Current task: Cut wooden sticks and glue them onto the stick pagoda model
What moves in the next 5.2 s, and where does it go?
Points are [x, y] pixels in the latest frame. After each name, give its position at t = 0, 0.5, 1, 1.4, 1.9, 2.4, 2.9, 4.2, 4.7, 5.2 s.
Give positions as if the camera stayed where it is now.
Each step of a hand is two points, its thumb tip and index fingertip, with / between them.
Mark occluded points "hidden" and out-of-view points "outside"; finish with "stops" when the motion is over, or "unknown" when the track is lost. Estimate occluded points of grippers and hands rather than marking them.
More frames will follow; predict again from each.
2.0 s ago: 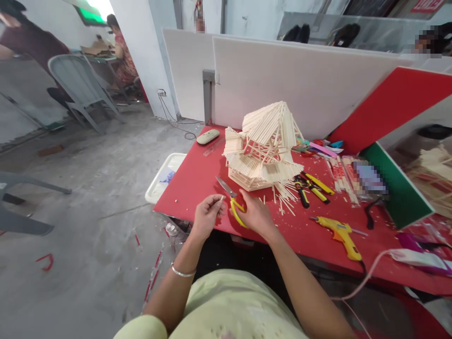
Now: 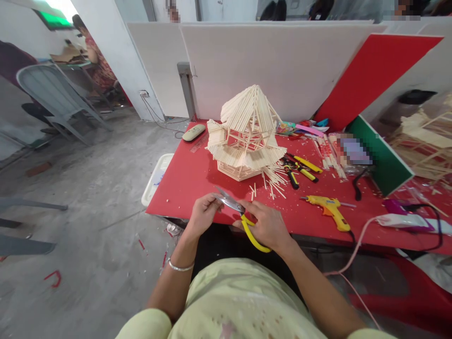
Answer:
scissors with yellow and red handles: [242, 213] [243, 211] [243, 213] [253, 210] [256, 214] [251, 218] [248, 217] [245, 218] [254, 216] [276, 216]
short wooden stick: [218, 199] [219, 197] [218, 198] [220, 197] [226, 193] [232, 197] [236, 203] [234, 202] [246, 201] [269, 195]
left hand: [222, 199]/[224, 204] [223, 198]/[226, 200] [223, 201]/[226, 203] [223, 197]/[224, 197] [227, 200]/[227, 201] [235, 202]/[237, 202] [240, 204]/[240, 207] [237, 204]/[236, 200] [250, 205]/[250, 198] [275, 203]/[274, 196]
right hand: [238, 221]/[239, 202] [238, 220]/[241, 200] [239, 219]/[241, 202] [248, 214]/[250, 203] [250, 221]/[251, 209] [244, 226]/[249, 209] [242, 223]/[248, 206] [236, 227]/[239, 212] [246, 223]/[255, 205] [274, 223]/[276, 204]

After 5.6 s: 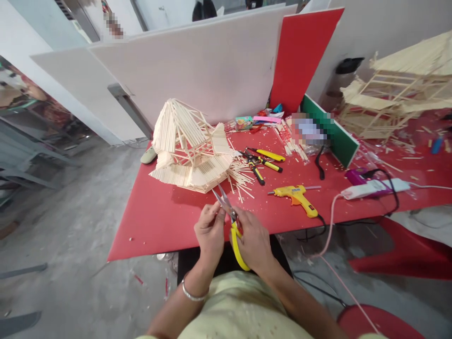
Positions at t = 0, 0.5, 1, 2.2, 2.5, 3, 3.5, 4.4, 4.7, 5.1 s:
scissors with yellow and red handles: [234, 220] [239, 226] [243, 229] [239, 230] [240, 229] [237, 228] [236, 231] [244, 211] [232, 209] [229, 206]
short wooden stick: [220, 204] [228, 210] [230, 212] [223, 214] [224, 211] [219, 215] [220, 217] [203, 207] [175, 174] [176, 156]
left hand: [224, 211]/[223, 201] [233, 219]/[233, 208] [236, 226]/[232, 211] [231, 224]/[229, 214] [227, 223]/[224, 211] [226, 225]/[224, 212] [227, 227]/[226, 215] [208, 215]/[213, 217] [175, 180]/[183, 179] [168, 155]/[176, 159]
right hand: [238, 228]/[233, 208] [241, 234]/[237, 216] [248, 235]/[240, 223] [245, 236]/[238, 219] [241, 237]/[237, 224] [243, 236]/[239, 217] [239, 238]/[236, 220] [244, 219]/[252, 204] [230, 210]/[236, 204] [192, 169]/[187, 160]

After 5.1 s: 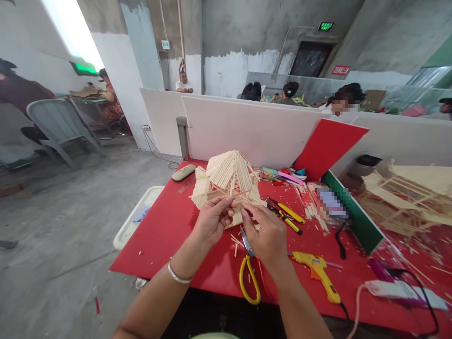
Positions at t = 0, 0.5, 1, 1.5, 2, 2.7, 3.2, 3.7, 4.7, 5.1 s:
short wooden stick: [235, 198] [237, 189] [237, 184] [236, 183] [236, 184] [235, 186] [242, 191] [238, 186] [253, 226] [248, 254]
left hand: [234, 197]/[233, 200] [237, 191]/[235, 195] [238, 187]/[236, 192] [239, 187]/[237, 193] [239, 189]/[238, 193] [240, 187]/[239, 194] [244, 188]/[237, 194] [243, 187]/[237, 193] [259, 234]/[249, 237] [253, 259]/[252, 268]
right hand: [246, 214]/[243, 204] [243, 193]/[240, 186] [246, 190]/[238, 177] [242, 189]/[236, 175] [242, 191]/[237, 175] [241, 194]/[237, 178] [250, 196]/[246, 194] [243, 178]/[242, 177] [256, 216]/[250, 218] [251, 251]/[245, 253]

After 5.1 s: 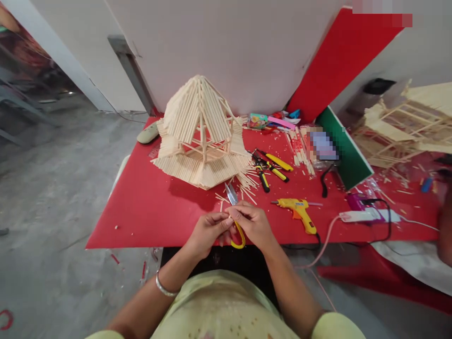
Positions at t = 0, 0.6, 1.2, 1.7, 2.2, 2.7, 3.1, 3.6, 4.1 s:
short wooden stick: [230, 215] [225, 202] [219, 209] [202, 239] [202, 273] [185, 282] [178, 270] [183, 264] [164, 296]
yellow utility knife: [278, 162] [274, 157] [246, 221] [228, 246] [235, 267] [226, 272] [212, 277] [212, 272] hidden
left hand: [234, 219]/[235, 226] [226, 207]/[228, 205] [223, 215]/[224, 211] [204, 246]/[207, 251] [200, 288]/[202, 287] [176, 299]/[182, 294] [178, 283]/[185, 274] [182, 276]/[189, 280] [174, 301]/[183, 291]
right hand: [232, 211]/[226, 213] [278, 162]/[278, 156] [256, 233]/[251, 213] [235, 256]/[230, 234] [237, 272]/[236, 250] [244, 261]/[244, 243] [220, 283]/[217, 260] [217, 280]/[214, 258] unknown

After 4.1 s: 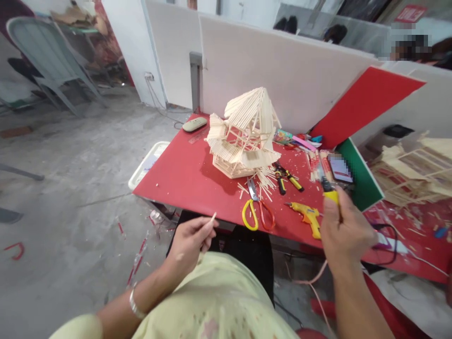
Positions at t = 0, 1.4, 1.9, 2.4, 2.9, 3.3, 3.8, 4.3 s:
short wooden stick: [213, 218] [226, 209] [229, 212] [231, 216] [217, 205] [225, 202] [204, 221] [225, 204]
yellow utility knife: hidden [244, 223] [250, 223] [255, 226] [249, 219] [244, 214] [339, 185] [245, 216]
left hand: [223, 219]/[223, 222] [227, 216]/[228, 222] [230, 220]/[229, 228] [232, 222]/[228, 231] [213, 212]/[216, 214] [225, 210]/[227, 221] [213, 219]/[217, 221] [228, 212]/[228, 218]

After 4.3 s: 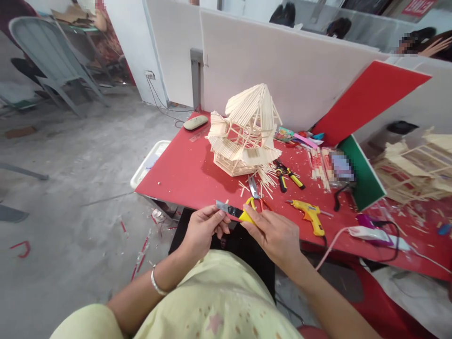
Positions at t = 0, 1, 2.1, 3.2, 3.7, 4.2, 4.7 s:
short wooden stick: [225, 204] [245, 184] [270, 122] [263, 113] [265, 114] [264, 117] [264, 118]
yellow utility knife: [244, 216] [300, 169] [308, 169] stops
left hand: [227, 212]/[227, 218] [245, 189]/[247, 196] [269, 122]/[265, 130] [273, 115]/[269, 127] [273, 118]/[266, 126] [271, 121]/[266, 126] [268, 121]/[267, 126]
right hand: [247, 226]/[246, 208] [299, 173]/[304, 172] [279, 123]/[275, 114] [272, 119]/[264, 108] stops

